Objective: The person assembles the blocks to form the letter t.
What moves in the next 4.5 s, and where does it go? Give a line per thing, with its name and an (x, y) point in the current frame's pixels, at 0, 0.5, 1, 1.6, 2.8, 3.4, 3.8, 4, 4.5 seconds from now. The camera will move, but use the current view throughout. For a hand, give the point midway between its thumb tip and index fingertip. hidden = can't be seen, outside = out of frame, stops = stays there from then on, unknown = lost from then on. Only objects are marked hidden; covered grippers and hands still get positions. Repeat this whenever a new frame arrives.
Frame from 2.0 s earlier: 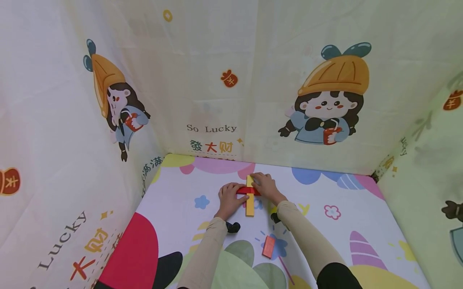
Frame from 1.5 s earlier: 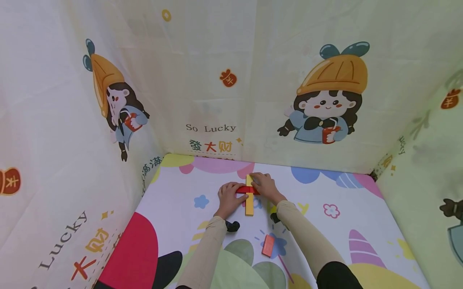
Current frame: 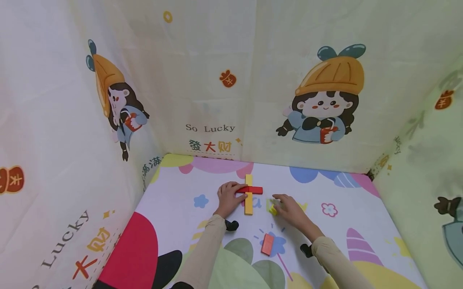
small yellow cube block: (273, 210) (274, 209) (273, 209) (273, 210) (263, 217) (256, 219) (254, 220) stops
right hand: (274, 203) (276, 211) (276, 212) (272, 213) (263, 219) (256, 223) (254, 224) stops

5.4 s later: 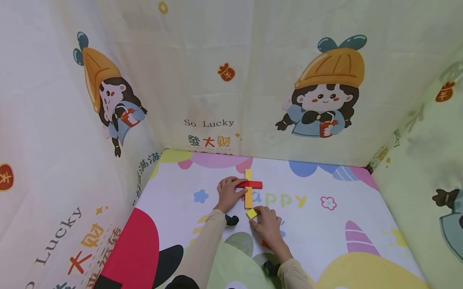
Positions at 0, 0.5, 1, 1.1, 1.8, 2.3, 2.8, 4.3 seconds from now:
salmon-orange rectangular block: (265, 242) (265, 242) (265, 242) (265, 242) (265, 242) (267, 240) (267, 240) (270, 218)
right hand: (252, 218) (253, 218) (261, 227) (261, 230) (267, 240) (268, 240) (268, 241) (269, 222)

